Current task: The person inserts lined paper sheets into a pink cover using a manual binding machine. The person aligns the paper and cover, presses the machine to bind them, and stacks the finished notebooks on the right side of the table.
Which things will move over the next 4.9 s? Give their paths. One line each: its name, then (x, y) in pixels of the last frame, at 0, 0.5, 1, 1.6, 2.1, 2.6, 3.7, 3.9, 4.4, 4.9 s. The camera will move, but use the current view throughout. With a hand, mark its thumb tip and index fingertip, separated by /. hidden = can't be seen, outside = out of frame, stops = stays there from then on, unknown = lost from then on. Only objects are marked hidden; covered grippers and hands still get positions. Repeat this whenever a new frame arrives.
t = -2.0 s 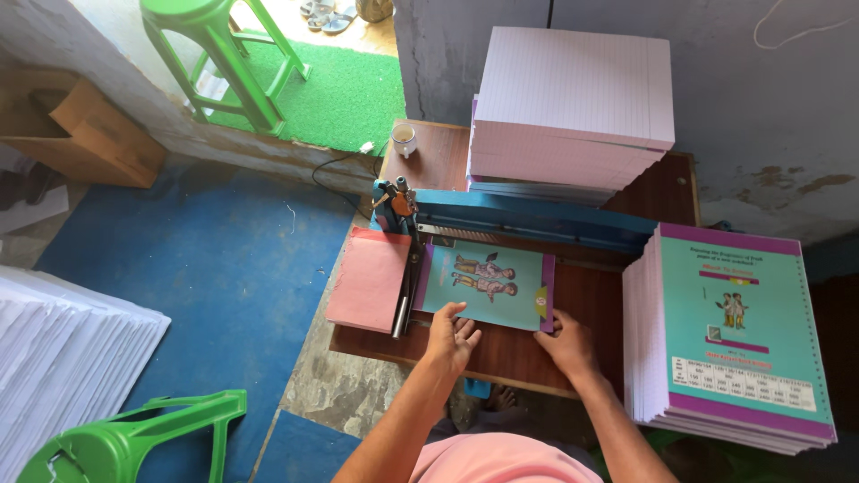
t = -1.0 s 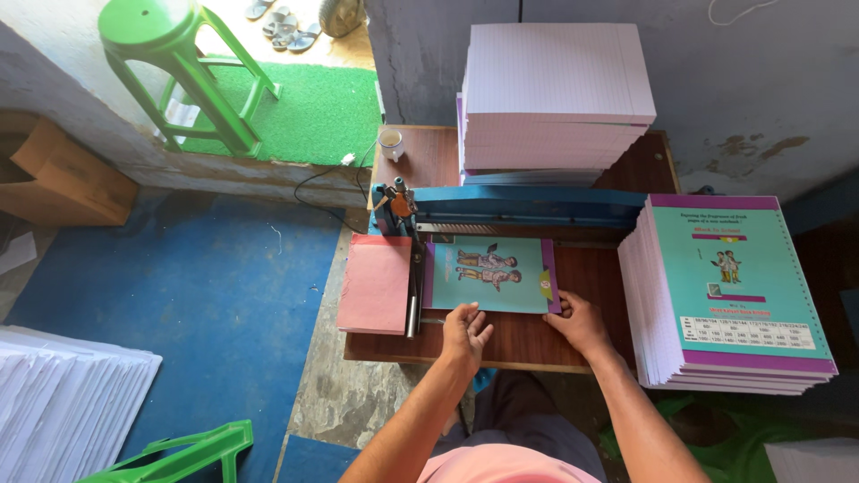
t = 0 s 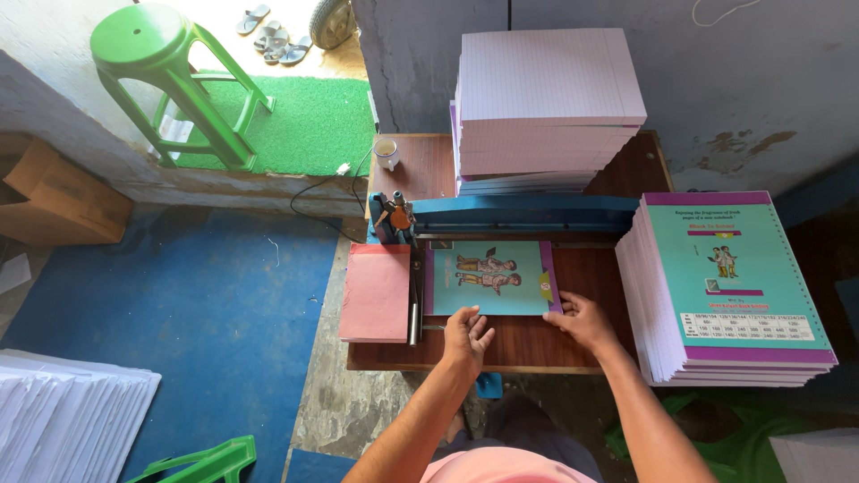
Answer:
lined sheets with teal and purple cover: (490, 278) (488, 279) (491, 283) (501, 266) (551, 212) (580, 229) (741, 279) (733, 281) (727, 283) (722, 286)
left hand: (476, 303)/(472, 303) (473, 310)/(471, 308) (488, 333)/(499, 304) (494, 276)/(502, 265) (481, 219)/(485, 211) (519, 226)/(522, 225) (664, 272)/(647, 255) (660, 272)/(641, 251) (675, 267)/(644, 264) (690, 270)/(650, 269)
right hand: (540, 310)/(551, 287) (545, 299)/(542, 298) (554, 311)/(550, 310) (591, 287)/(573, 287) (571, 257)/(565, 249) (636, 254)/(633, 250) (789, 291)/(798, 284) (780, 295)/(796, 285) (780, 279)/(790, 285) (780, 270)/(779, 294)

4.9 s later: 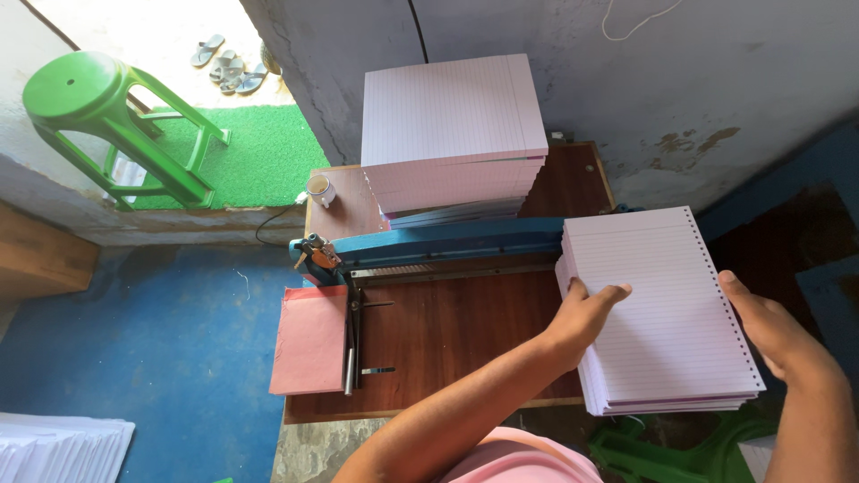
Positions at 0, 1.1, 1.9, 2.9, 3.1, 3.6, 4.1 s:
lined sheets with teal and purple cover: (662, 303) (633, 312) stops
bunch of lined paper sheets: (452, 109) (452, 109) (453, 110) (449, 107) (451, 107) (451, 110) (450, 135)
left hand: (625, 291)/(595, 287) (500, 245)/(476, 243) (488, 242)/(463, 237) (488, 176)/(500, 177) (460, 142)/(473, 143) (438, 139)/(453, 145) (430, 169)/(445, 179)
right hand: (724, 279)/(731, 299) (510, 156)/(511, 146) (517, 154)/(518, 142) (519, 140)/(526, 139) (518, 138)/(525, 137) (514, 152)/(518, 140) (520, 181)/(508, 188)

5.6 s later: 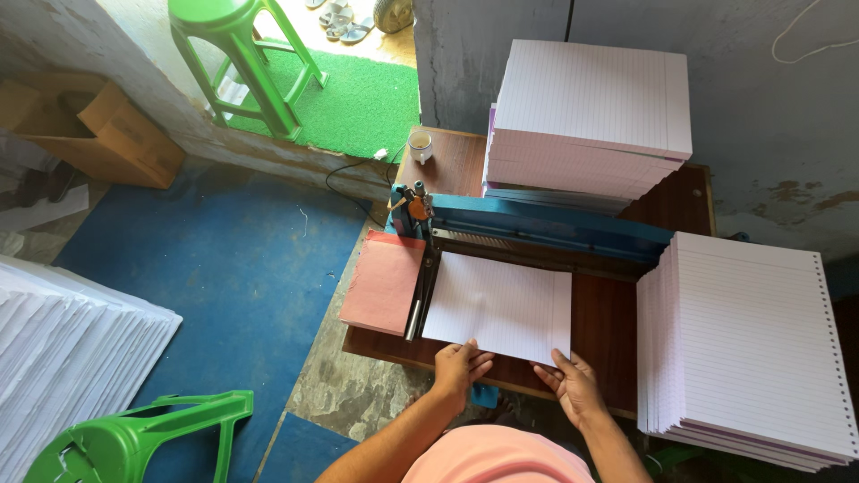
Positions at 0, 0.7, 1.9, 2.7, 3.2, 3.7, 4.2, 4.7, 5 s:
bunch of lined paper sheets: (499, 307) (497, 289) (503, 289) (505, 288) (505, 287) (503, 288) (501, 292) (502, 295) (503, 277)
left hand: (473, 336)/(481, 347) (473, 308)/(483, 315) (480, 312)/(480, 317) (480, 309)/(483, 314) (482, 308)/(480, 319) (479, 309)/(480, 317) (491, 342)/(489, 323) (497, 329)/(509, 313) (503, 291)/(511, 281)
right hand: (551, 341)/(542, 341) (546, 311)/(536, 311) (561, 317)/(565, 303) (550, 313)/(565, 298) (549, 314)/(569, 300) (557, 316)/(564, 306) (556, 326)/(559, 323) (567, 337)/(568, 335) (598, 308)/(574, 313)

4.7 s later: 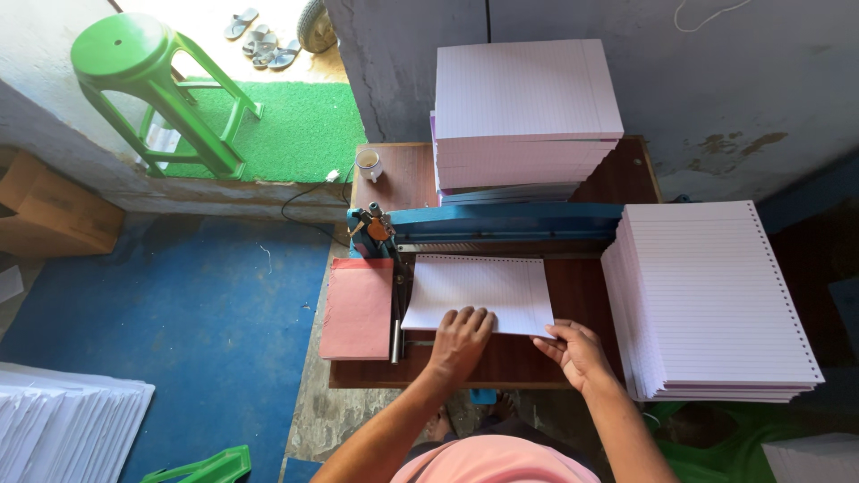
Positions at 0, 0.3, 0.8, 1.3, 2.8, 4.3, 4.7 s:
bunch of lined paper sheets: (479, 295) (476, 279) (508, 246) (540, 261) (711, 297) stops
left hand: (481, 329)/(489, 312) (478, 292)/(484, 281) (460, 245)/(462, 231) (492, 247)/(493, 240) (638, 277)/(625, 265) (680, 291)/(627, 278) (679, 300)/(622, 310)
right hand: (549, 323)/(549, 320) (571, 289)/(550, 299) (527, 272)/(519, 263) (597, 267)/(594, 267) (759, 302)/(777, 294) (795, 259)/(760, 285) (791, 267)/(728, 303)

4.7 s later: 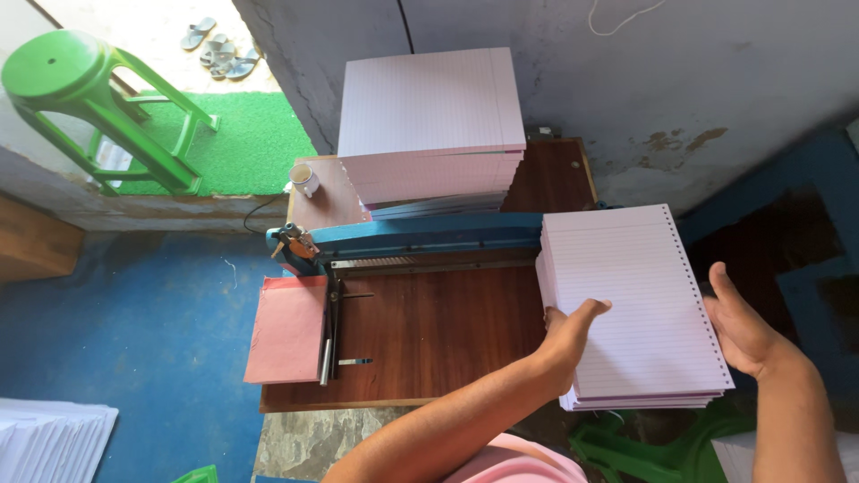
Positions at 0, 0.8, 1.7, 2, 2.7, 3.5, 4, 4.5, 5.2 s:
bunch of lined paper sheets: (429, 102) (429, 102) (429, 102) (431, 102) (424, 101) (432, 136) (423, 166) (405, 247) (418, 326)
left hand: (608, 307)/(563, 315) (511, 276)/(497, 273) (444, 260)/(446, 258) (448, 262)/(450, 262) (443, 248)/(455, 250) (403, 171)/(418, 177) (396, 206)/(411, 214) (376, 298)/(389, 300) (403, 358)/(412, 367)
right hand: (720, 267)/(670, 303) (649, 186)/(672, 173) (480, 147)/(482, 142) (480, 145)/(479, 139) (483, 128)/(487, 139) (486, 168)/(519, 144) (513, 205)/(507, 205) (486, 289)/(478, 284) (480, 341)/(475, 343)

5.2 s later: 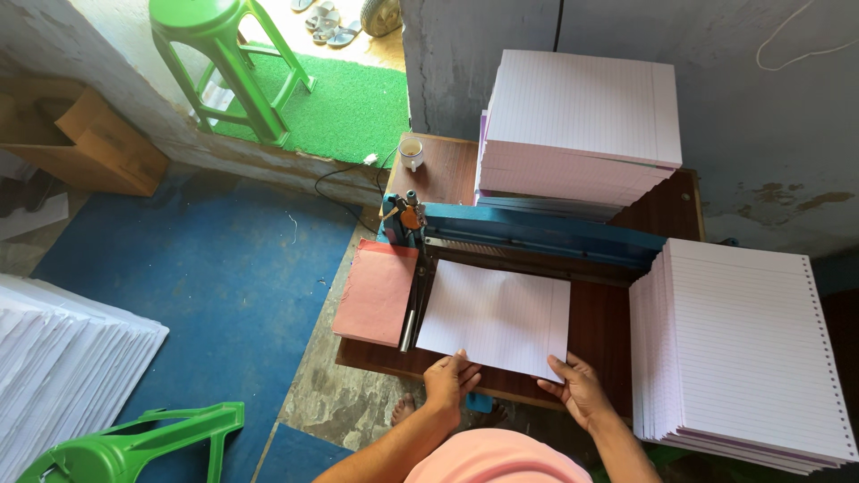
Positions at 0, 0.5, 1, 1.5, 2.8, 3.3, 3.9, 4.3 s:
bunch of lined paper sheets: (495, 318) (490, 298) (490, 296) (490, 295) (496, 295) stops
left hand: (462, 346)/(469, 357) (460, 323)/(470, 326) (461, 316)/(468, 320) (458, 313)/(458, 318) (466, 322)/(468, 322) stops
right hand: (545, 349)/(537, 349) (540, 323)/(532, 322) (547, 317)/(538, 322) (554, 324)/(551, 314) (559, 314)/(559, 310) stops

